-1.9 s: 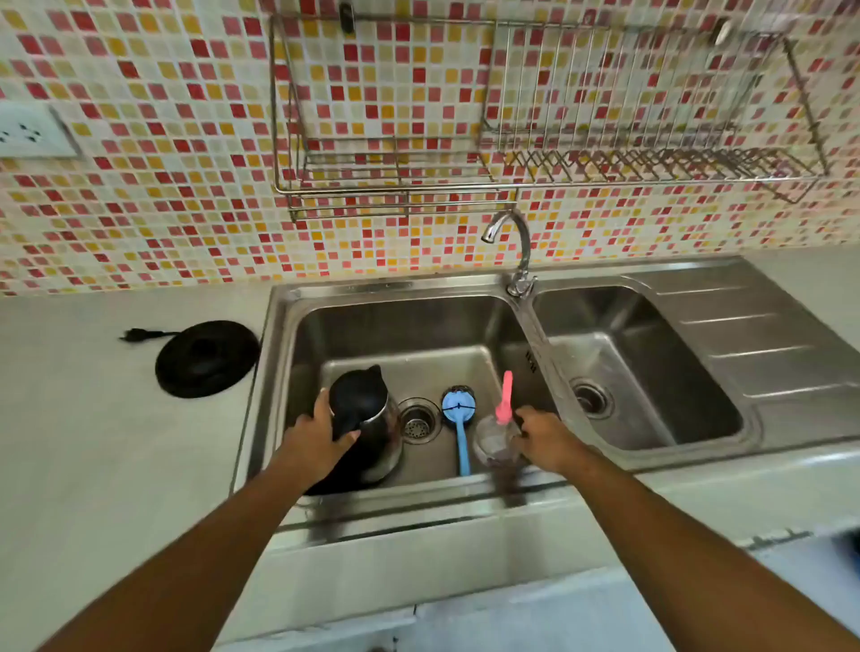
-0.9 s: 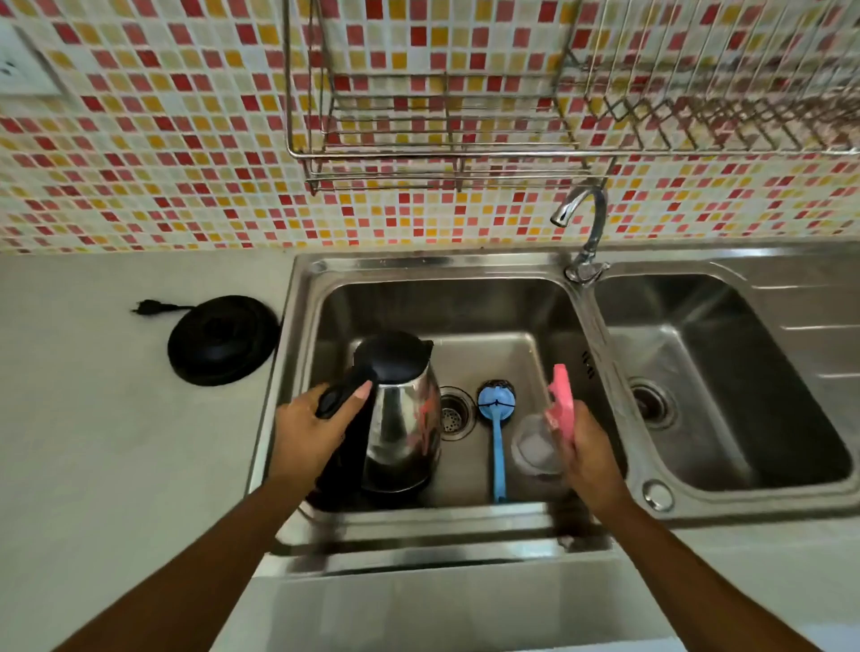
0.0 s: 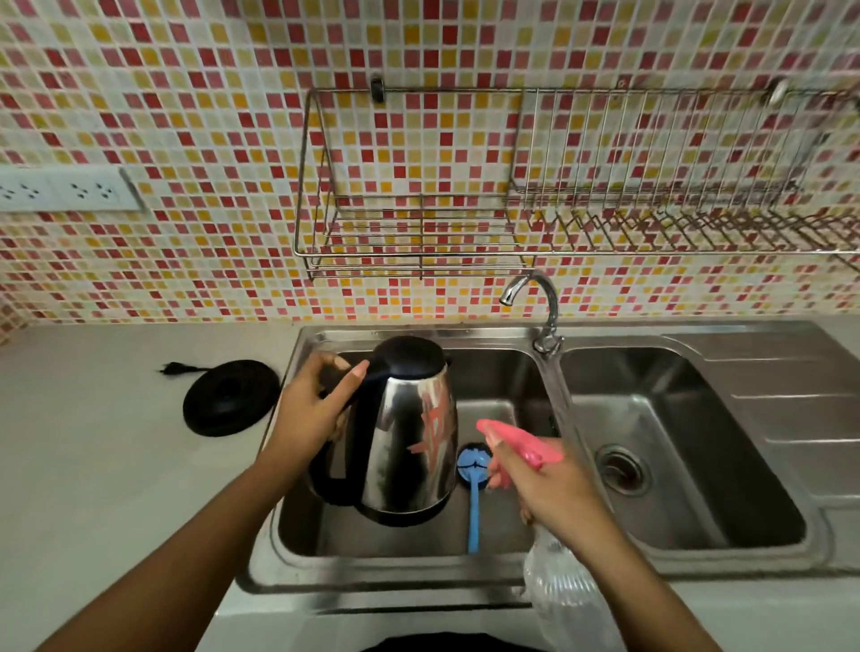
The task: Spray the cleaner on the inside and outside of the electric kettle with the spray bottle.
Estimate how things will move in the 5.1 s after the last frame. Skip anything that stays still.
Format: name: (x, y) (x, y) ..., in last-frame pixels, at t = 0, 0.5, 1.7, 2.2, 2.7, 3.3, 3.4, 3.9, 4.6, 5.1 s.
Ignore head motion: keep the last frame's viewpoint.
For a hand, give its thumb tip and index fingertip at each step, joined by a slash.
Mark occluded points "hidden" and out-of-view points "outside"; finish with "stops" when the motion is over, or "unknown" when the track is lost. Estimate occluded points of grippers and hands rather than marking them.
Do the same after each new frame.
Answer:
steel electric kettle with black lid and handle: (402, 433) (410, 423) (402, 402) (398, 398) (398, 399) (396, 401) (395, 402) (408, 452) (411, 484) (366, 489)
clear spray bottle with pink trigger: (558, 548) (564, 531) (551, 551) (557, 530) (562, 521) (553, 555) (550, 564) (563, 601) (574, 607) (526, 587)
left hand: (360, 368)/(354, 375) (343, 364)/(360, 347) (338, 343)/(354, 327) (326, 340)/(344, 322) (323, 340)/(343, 322) (330, 343)/(348, 328) (333, 345)/(349, 330) (382, 405)/(371, 399) (417, 536)/(395, 515) (363, 568)/(346, 566)
right hand: (487, 431)/(476, 426) (492, 404)/(488, 443) (469, 425)/(491, 482) (485, 394)/(495, 450) (491, 389)/(495, 439) (475, 430)/(486, 482) (475, 440)/(488, 496) (506, 466)/(509, 519) (513, 465)/(516, 517) (421, 479)/(419, 482)

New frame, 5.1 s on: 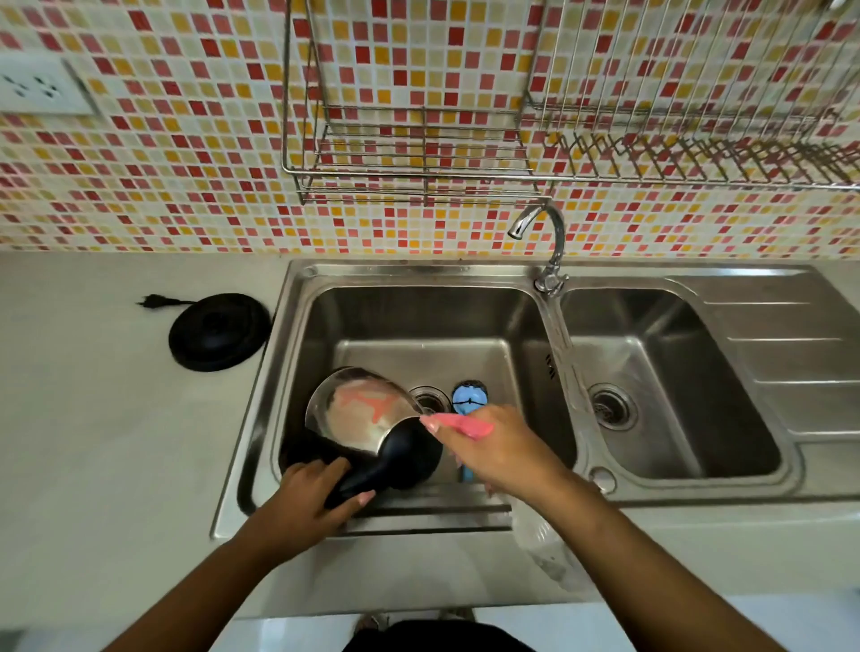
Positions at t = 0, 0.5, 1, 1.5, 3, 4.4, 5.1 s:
steel electric kettle with black lid and handle: (368, 423) (363, 421) (361, 422) (363, 422) (373, 428) (401, 427) (402, 426)
clear spray bottle with pink trigger: (531, 515) (531, 492) (531, 489) (515, 499) (520, 506) (544, 546) (542, 529)
left hand: (368, 497)/(350, 495) (369, 504)/(351, 494) (371, 507)/(350, 499) (369, 508)/(345, 507) (361, 513)/(337, 515) (412, 378)/(379, 368) (359, 386)/(354, 357)
right hand: (428, 415)/(424, 418) (393, 424)/(435, 462) (396, 413)/(441, 451) (400, 411)/(442, 449) (443, 397)/(464, 433) (495, 422)/(502, 469) (492, 408)/(501, 450)

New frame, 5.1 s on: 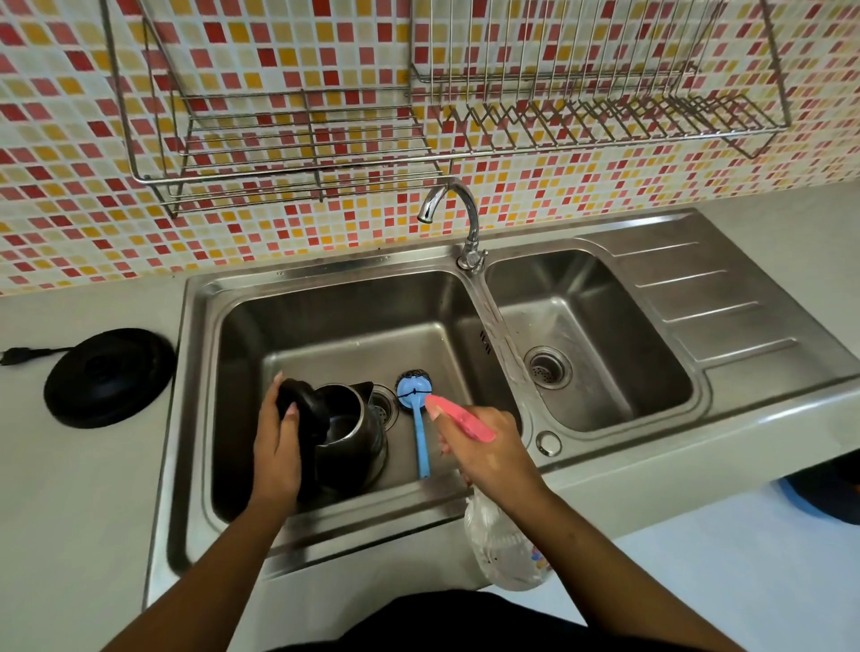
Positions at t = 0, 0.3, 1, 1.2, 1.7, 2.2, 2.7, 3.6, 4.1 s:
steel electric kettle with black lid and handle: (344, 438) (339, 439) (337, 436) (326, 435) (337, 390) (345, 382) (351, 387) stops
clear spray bottle with pink trigger: (497, 514) (485, 521) (475, 516) (484, 507) (478, 473) (518, 443) (533, 440) (530, 453) (536, 443)
left hand: (288, 407)/(276, 377) (248, 465)/(240, 450) (302, 409)/(330, 423) (284, 400)/(303, 408) (312, 367)/(314, 373) (317, 346)/(323, 350) (322, 348)/(328, 354) (327, 351)/(334, 354) (325, 345)/(333, 347)
right hand: (430, 405)/(447, 442) (420, 411)/(432, 443) (411, 425)/(429, 467) (426, 436)/(446, 476) (364, 405)/(404, 443) (363, 374)/(403, 403) (360, 377)/(415, 402) (369, 374)/(416, 404) (369, 370)/(419, 397)

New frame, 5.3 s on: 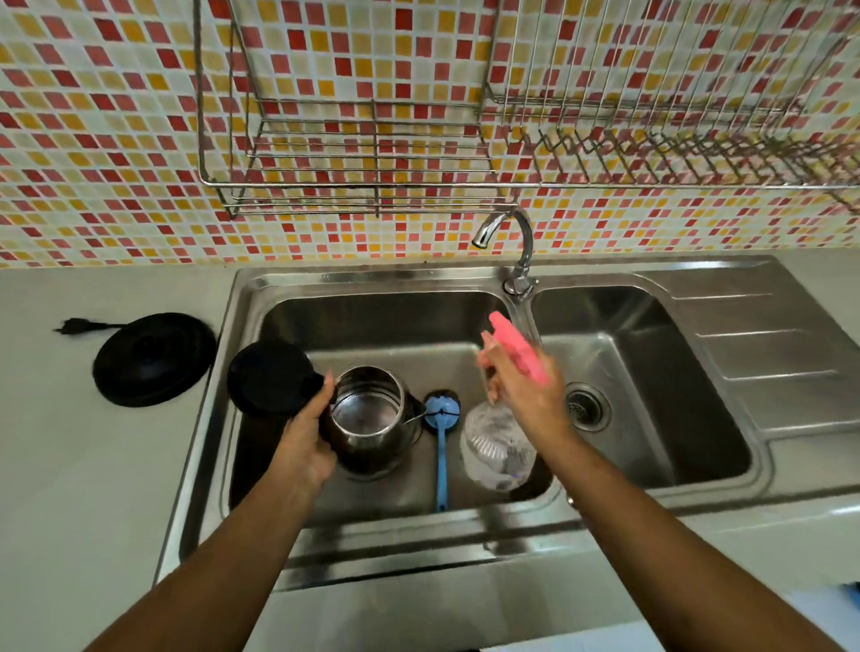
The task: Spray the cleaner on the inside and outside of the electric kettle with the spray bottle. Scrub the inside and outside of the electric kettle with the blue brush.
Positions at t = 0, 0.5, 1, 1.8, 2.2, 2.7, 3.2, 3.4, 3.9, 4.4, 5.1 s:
steel electric kettle with black lid and handle: (367, 417) (358, 438) (358, 434) (356, 431) (354, 438) (341, 441) (344, 435) stops
clear spray bottle with pink trigger: (500, 423) (460, 416) (439, 412) stops
blue scrub brush: (441, 441) (441, 441) (441, 441) (438, 425) (409, 343) (354, 425) (353, 429) (364, 436) (357, 436) (348, 424) hidden
left hand: (337, 379)/(349, 385) (329, 404)/(341, 415) (332, 427)/(338, 426) (283, 393)/(268, 368) (277, 392)/(275, 384) (278, 398)/(280, 389) (276, 399)/(278, 389) (276, 398)/(279, 388) (279, 397)/(280, 389) (274, 400)/(272, 398) (275, 398)/(273, 395)
right hand: (488, 347)/(486, 325) (459, 421)/(473, 394) (476, 438)/(510, 382) (429, 449)/(434, 442) (439, 366)/(435, 347) (366, 422)/(357, 417) (363, 428)/(361, 426) (371, 432)/(369, 427) (360, 431)/(356, 430) (359, 423)/(353, 418) (368, 426)/(364, 422)

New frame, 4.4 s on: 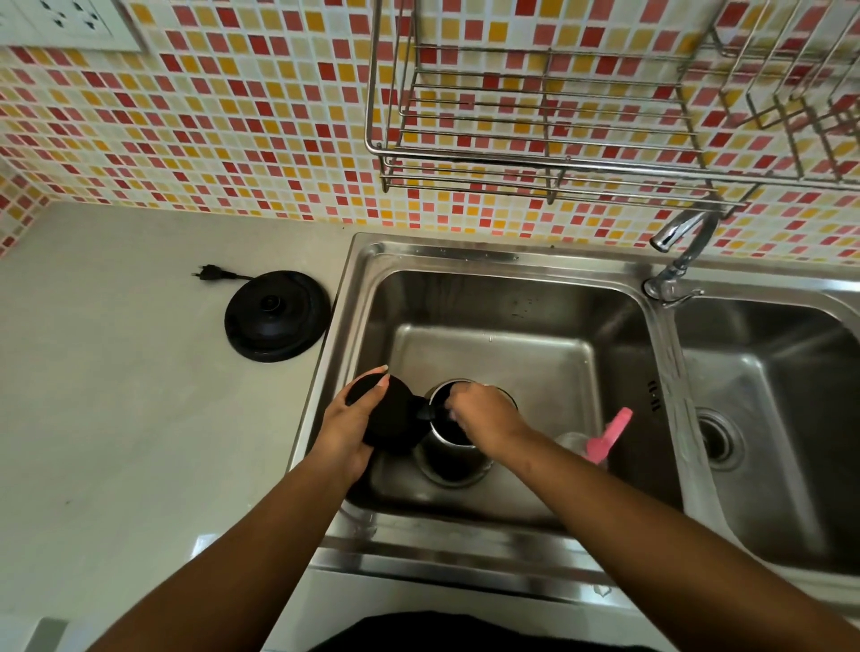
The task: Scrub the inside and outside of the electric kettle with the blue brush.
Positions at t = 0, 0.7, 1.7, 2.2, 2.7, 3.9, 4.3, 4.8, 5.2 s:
blue scrub brush: (453, 415) hidden (468, 415) (474, 418) (462, 422) (485, 404) (463, 394) (487, 394) (463, 412)
right hand: (466, 418)/(458, 410) (475, 423)/(469, 416) (474, 385)/(476, 388) (478, 398)/(471, 397) (473, 406)/(468, 408) (484, 399)/(477, 389) (475, 348)/(478, 363) (519, 338)/(496, 357) (446, 429)/(454, 415)

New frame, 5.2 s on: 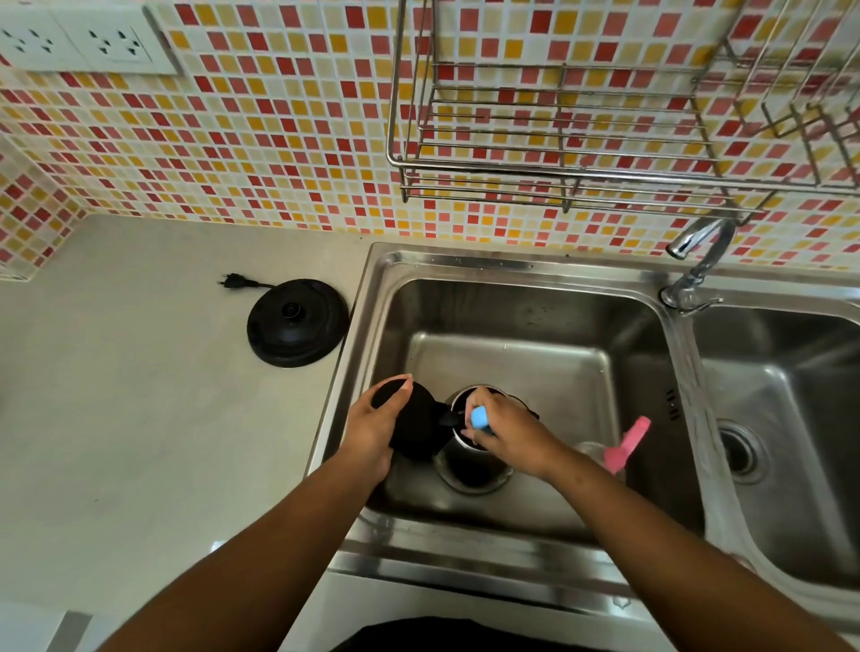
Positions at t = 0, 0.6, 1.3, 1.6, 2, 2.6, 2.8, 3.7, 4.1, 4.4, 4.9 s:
steel electric kettle with black lid and handle: (474, 441) (480, 437) (482, 441) (484, 440) (473, 442) (467, 436) (470, 426) (470, 425) (469, 424) (466, 423) (470, 429)
blue scrub brush: (478, 418) (492, 406) (512, 403) (572, 396) (545, 430) (507, 410) (539, 409) (490, 416) (495, 441) (525, 447) (544, 435)
left hand: (414, 383)/(407, 382) (414, 385)/(409, 383) (426, 454)/(439, 393) (426, 432)/(429, 398) (403, 425)/(407, 410) (404, 409)/(411, 389) (407, 410)/(407, 396) (404, 410)/(397, 407) (401, 409)/(395, 406) (402, 410)/(398, 407) (406, 417)/(401, 408)
right hand: (462, 435)/(470, 421) (481, 421)/(479, 414) (521, 364)/(550, 377) (629, 375)/(639, 394) (560, 473)/(559, 437) (536, 457)/(527, 423) (560, 438)/(554, 412) (520, 478)/(508, 444) (530, 507)/(517, 469) (554, 507)/(545, 469) (560, 471)/(552, 449)

